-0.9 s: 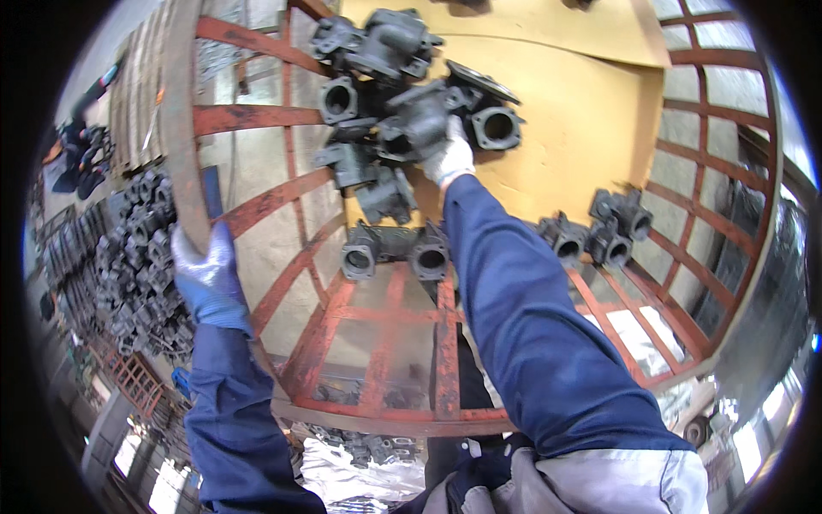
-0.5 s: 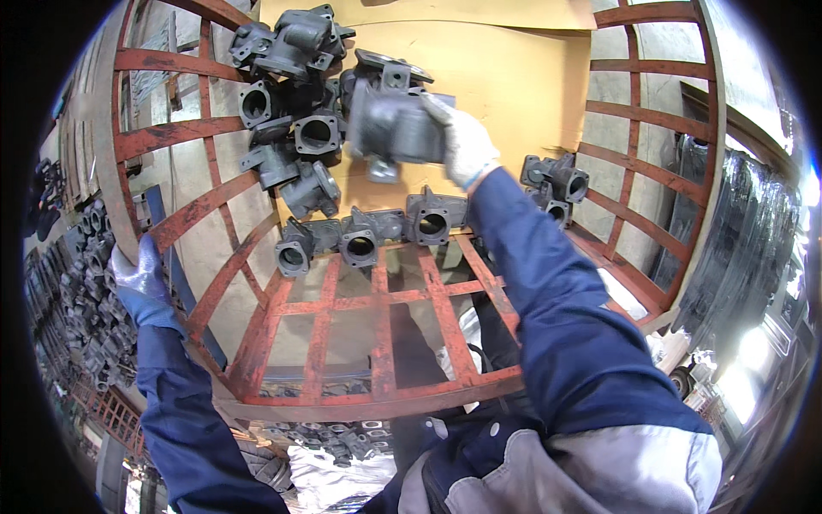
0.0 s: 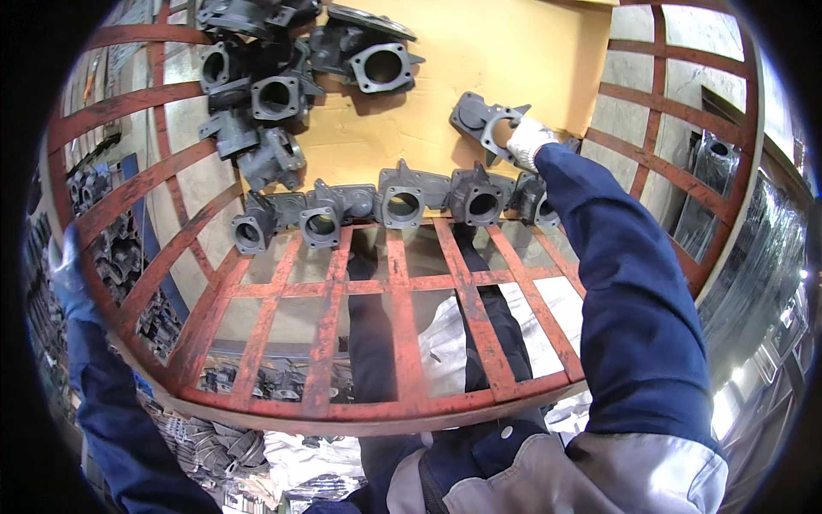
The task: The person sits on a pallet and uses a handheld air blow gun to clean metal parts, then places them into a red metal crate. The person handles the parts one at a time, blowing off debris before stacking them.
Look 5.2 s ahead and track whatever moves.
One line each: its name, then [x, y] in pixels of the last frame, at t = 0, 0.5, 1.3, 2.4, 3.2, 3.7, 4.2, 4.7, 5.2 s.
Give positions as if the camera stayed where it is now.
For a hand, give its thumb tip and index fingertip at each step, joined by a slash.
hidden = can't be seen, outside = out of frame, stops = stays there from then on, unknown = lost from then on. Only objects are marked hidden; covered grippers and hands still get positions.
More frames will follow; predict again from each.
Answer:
gray cast metal flanged housing: [488, 125] [499, 132] [496, 153] hidden [497, 158] stops
gray cast metal flanged housing: [375, 66] [375, 66] [375, 66] [387, 64] [427, 109] [422, 154] stops
gray cast metal flanged housing: [355, 32] [355, 32] [355, 32] [355, 32] [355, 32] [355, 32] [336, 40] [341, 49] [455, 70]
left hand: [68, 232]/[69, 225] [56, 242]/[56, 238] [65, 233]/[66, 226] [78, 224]/[76, 218] [70, 234]/[67, 222] [74, 221]/[72, 213] [80, 222]/[78, 216] [85, 234]/[75, 226] [84, 241]/[76, 233]
right hand: [507, 135]/[512, 129] [490, 134]/[497, 141] [492, 167]/[506, 166] [384, 83]/[393, 77] [438, 129]/[443, 124] [435, 176]/[437, 173] [356, 53]/[348, 40] [347, 30]/[368, 32] [508, 65]/[511, 62]

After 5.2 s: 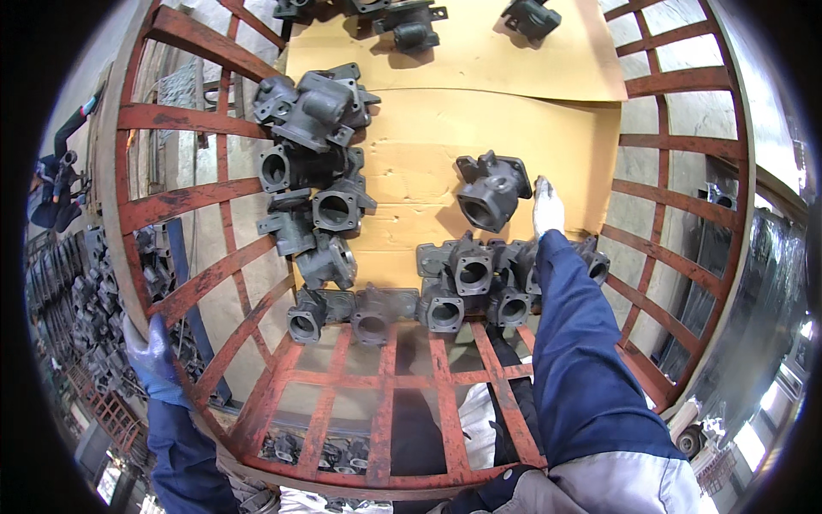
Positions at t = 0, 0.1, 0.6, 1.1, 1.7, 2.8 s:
gray cast metal flanged housing: [491, 190] [508, 197] [506, 197] [501, 191] [484, 202] [484, 202]
gray cast metal flanged housing: [326, 262] [326, 262] [326, 262] [326, 262] [333, 264] [444, 195]
left hand: [152, 316]/[140, 304] [150, 316]/[138, 301] [137, 315]/[134, 306] [141, 312]/[134, 302] [154, 306]/[146, 295] [155, 271]/[136, 261]
right hand: [535, 182]/[537, 175] [541, 188]/[541, 169] [509, 221]/[515, 181] [489, 178]/[487, 167] [350, 272]/[363, 267] [356, 287]/[348, 271]

